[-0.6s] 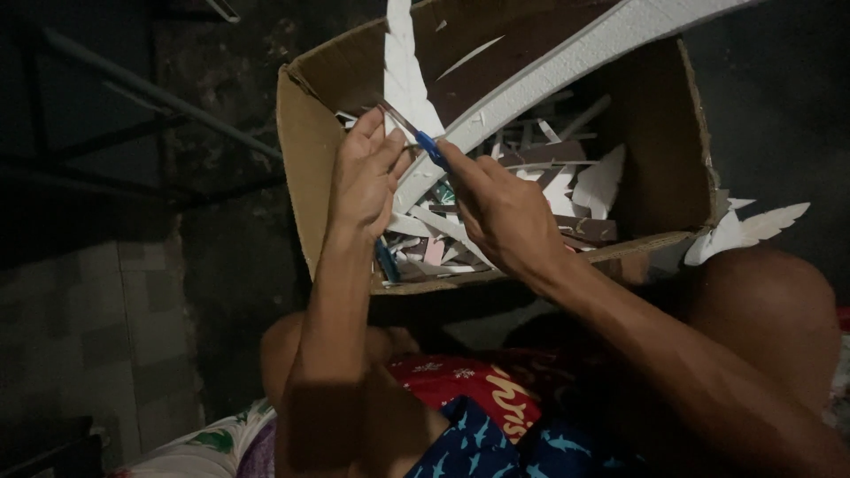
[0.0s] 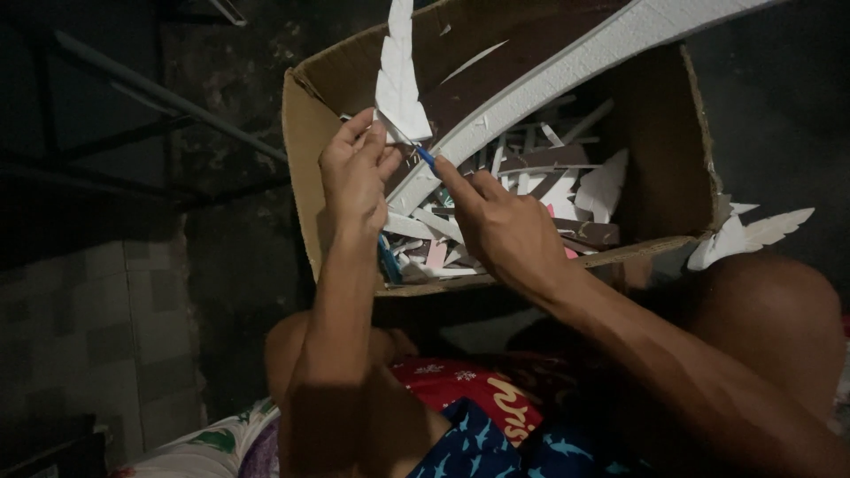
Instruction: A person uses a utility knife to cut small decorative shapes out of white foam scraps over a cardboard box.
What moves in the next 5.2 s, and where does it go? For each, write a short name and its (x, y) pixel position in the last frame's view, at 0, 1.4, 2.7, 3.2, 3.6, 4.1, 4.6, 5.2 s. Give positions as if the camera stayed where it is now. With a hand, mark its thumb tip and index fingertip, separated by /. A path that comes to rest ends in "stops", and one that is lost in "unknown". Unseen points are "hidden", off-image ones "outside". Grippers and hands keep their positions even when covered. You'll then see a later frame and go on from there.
white foam wing: (400, 80) (419, 79) (431, 80) (419, 79) (377, 72) (380, 72) (382, 73) (433, 80)
blue utility knife: (426, 157) (443, 148) (489, 106) (474, 98) (424, 149) (428, 153) (454, 129) (500, 106)
left hand: (378, 120)/(374, 109) (386, 120)/(384, 109) (407, 129)/(390, 99) (403, 127)/(391, 115) (362, 119)/(352, 108) (365, 115)/(358, 105) (369, 115)/(360, 104) (420, 131)/(403, 106)
right hand: (468, 205)/(435, 160) (463, 178)/(449, 142) (503, 139)/(502, 118) (480, 127)/(483, 96) (466, 185)/(436, 143) (479, 196)/(439, 149) (486, 177)/(470, 124) (485, 138)/(500, 117)

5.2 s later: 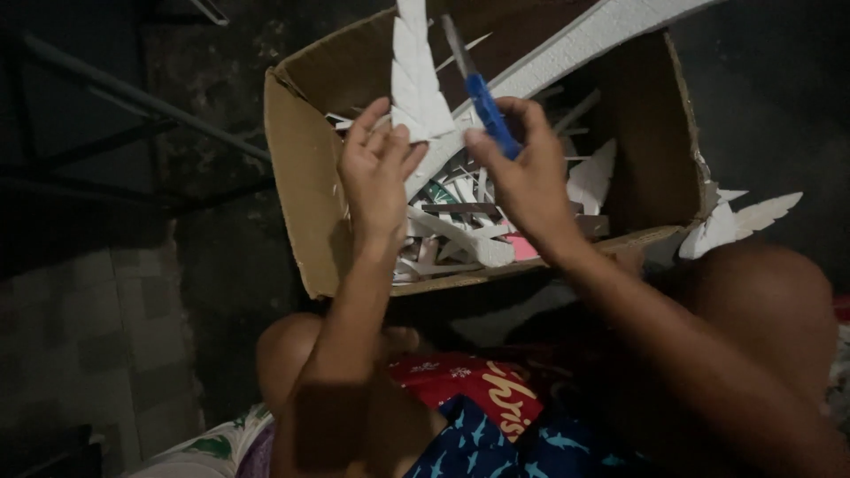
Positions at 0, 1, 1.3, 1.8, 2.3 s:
white foam wing: (417, 77) (446, 74) (452, 61) outside (715, 197)
blue utility knife: (483, 101) (480, 91) (494, 79) outside (832, 218)
left hand: (404, 129)/(386, 104) (443, 143)/(411, 109) (443, 137)/(449, 147) (411, 158)/(398, 126) (419, 161)/(406, 136)
right hand: (469, 135)/(484, 112) (458, 121)/(486, 77) (471, 110)/(495, 62) outside (815, 216)/outside

